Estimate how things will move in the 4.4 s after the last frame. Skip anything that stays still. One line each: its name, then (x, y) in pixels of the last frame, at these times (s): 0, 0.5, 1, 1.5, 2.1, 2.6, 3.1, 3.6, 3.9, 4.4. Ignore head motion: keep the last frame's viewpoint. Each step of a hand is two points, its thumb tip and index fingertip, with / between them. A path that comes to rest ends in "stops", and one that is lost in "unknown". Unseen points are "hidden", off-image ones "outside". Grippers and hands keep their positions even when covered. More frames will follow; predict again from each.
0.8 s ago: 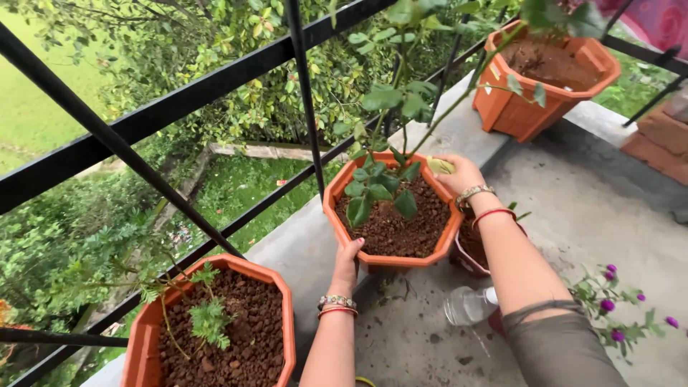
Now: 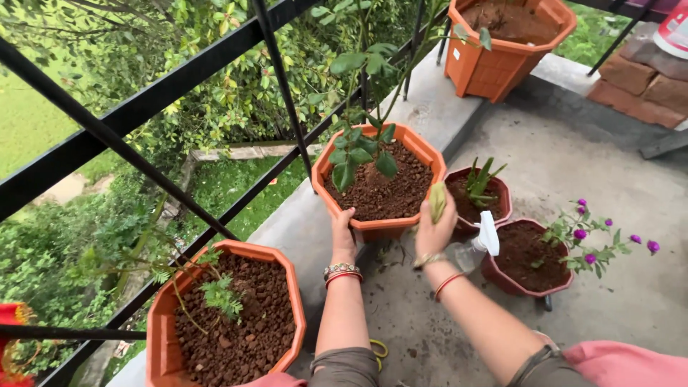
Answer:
yellow-green cleaning cloth: (436, 200) (437, 194) (442, 164) (429, 194) (411, 234) (404, 237) (398, 240) (395, 240) stops
left hand: (350, 210)/(335, 193) (352, 212)/(339, 195) (349, 207)/(344, 200) (348, 208)/(343, 201) (349, 211)/(346, 207) (350, 211)/(344, 201) (351, 208)/(345, 199) stops
right hand: (424, 201)/(441, 188) (443, 193)/(446, 178) (453, 156)/(444, 151) (432, 189)/(441, 173) (427, 214)/(436, 197) (432, 196)/(426, 190) (415, 229)/(415, 220) (436, 185)/(443, 172) (431, 197)/(424, 193) (404, 237)/(402, 231)

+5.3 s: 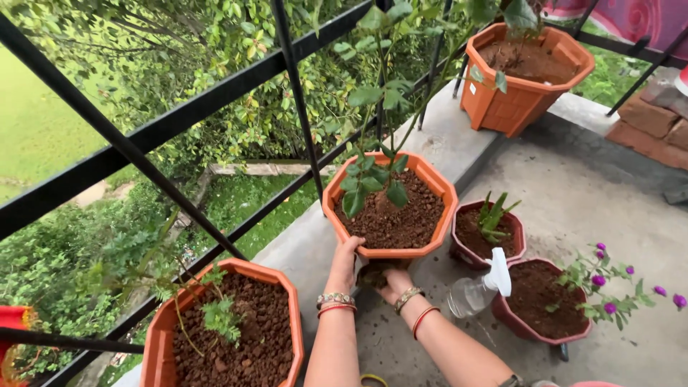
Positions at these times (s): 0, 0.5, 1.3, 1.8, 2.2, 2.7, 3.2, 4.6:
yellow-green cleaning cloth: (372, 277) (365, 260) (364, 270) (363, 270) (355, 276) (327, 255) (335, 257) (336, 259)
left hand: (361, 240)/(350, 221) (360, 234)/(348, 219) (332, 227)/(339, 224) (336, 245)/(353, 247) (327, 270)/(352, 259) (329, 253)/(336, 248) (347, 255)/(348, 244) (348, 251)/(362, 246)
right hand: (380, 269)/(373, 259) (374, 258)/(364, 250) (372, 267)/(365, 255) (371, 270)/(361, 259) (369, 282)/(367, 266) (396, 240)/(399, 241) (402, 240)/(408, 248) (387, 251)/(398, 261)

